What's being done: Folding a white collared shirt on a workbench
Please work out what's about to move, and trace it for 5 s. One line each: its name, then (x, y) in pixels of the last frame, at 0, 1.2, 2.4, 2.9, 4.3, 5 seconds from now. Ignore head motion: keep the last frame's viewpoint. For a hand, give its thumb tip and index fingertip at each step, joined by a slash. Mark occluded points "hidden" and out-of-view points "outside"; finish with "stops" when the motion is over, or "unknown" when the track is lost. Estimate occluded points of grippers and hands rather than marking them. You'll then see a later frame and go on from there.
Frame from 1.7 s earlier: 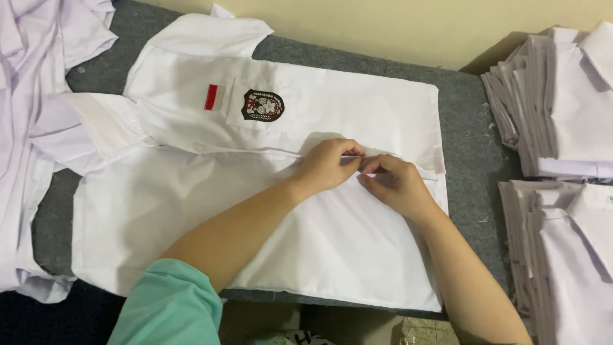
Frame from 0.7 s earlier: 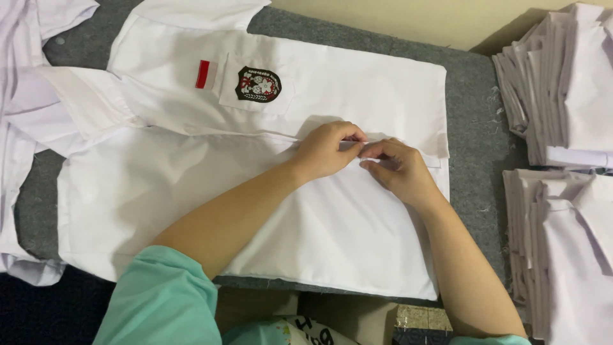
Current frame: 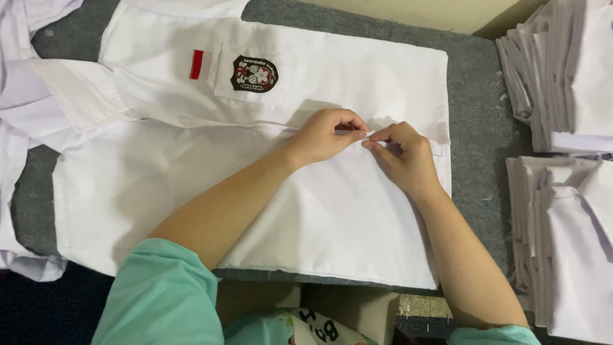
left hand: (363, 133)/(367, 129) (361, 140)/(361, 133) (358, 142)/(361, 139) (345, 140)/(353, 137) (336, 140)/(354, 123) (336, 142)/(347, 125)
right hand: (365, 145)/(371, 141) (366, 139)/(375, 141) (382, 144)/(394, 142) (447, 143)/(440, 130) (440, 150)/(451, 154) (444, 144)/(448, 141)

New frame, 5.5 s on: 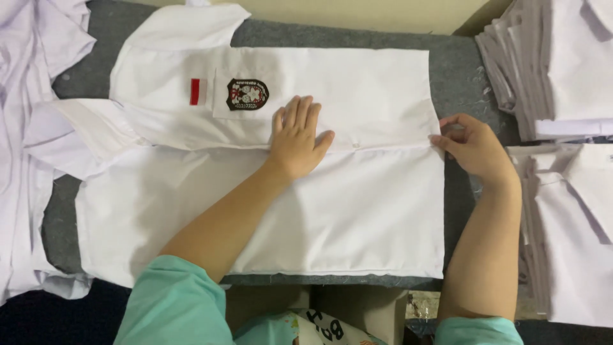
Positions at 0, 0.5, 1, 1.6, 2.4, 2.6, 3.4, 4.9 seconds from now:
white collared shirt with badge: (263, 150) (266, 155) (274, 157) (271, 160) (279, 161) (276, 157) (286, 158) (290, 162)
left hand: (330, 133)/(318, 108) (313, 143)/(306, 120) (100, 171)/(44, 148) (94, 199)/(84, 196) (278, 206)/(267, 178) (289, 196)/(272, 161) (294, 203)/(278, 169) (165, 156)/(174, 159)
right hand: (433, 138)/(438, 133) (421, 143)/(440, 161) (425, 154)/(439, 153) (439, 232)/(445, 243) (447, 236)/(448, 239) (455, 239)/(457, 244) (279, 159)/(276, 143) (274, 163)/(271, 135)

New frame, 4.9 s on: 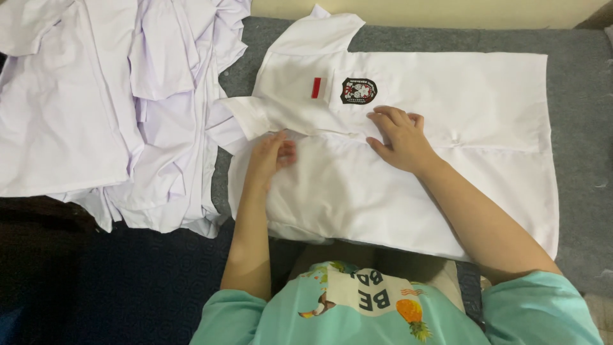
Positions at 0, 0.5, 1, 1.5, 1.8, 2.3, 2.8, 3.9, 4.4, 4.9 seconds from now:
left hand: (284, 132)/(287, 137) (261, 122)/(279, 124) (270, 132)/(271, 136) (325, 138)/(336, 112) (315, 137)/(331, 118) (318, 153)/(327, 135) (253, 123)/(231, 123) (247, 126)/(238, 123) (243, 128)/(235, 125) (286, 116)/(273, 99)
right hand: (371, 143)/(370, 119) (370, 142)/(369, 120) (368, 143)/(369, 119) (373, 130)/(376, 112) (373, 130)/(376, 112) (372, 130)/(377, 112) (333, 164)/(333, 135) (294, 168)/(293, 139) (412, 173)/(428, 142) (484, 158)/(499, 128)

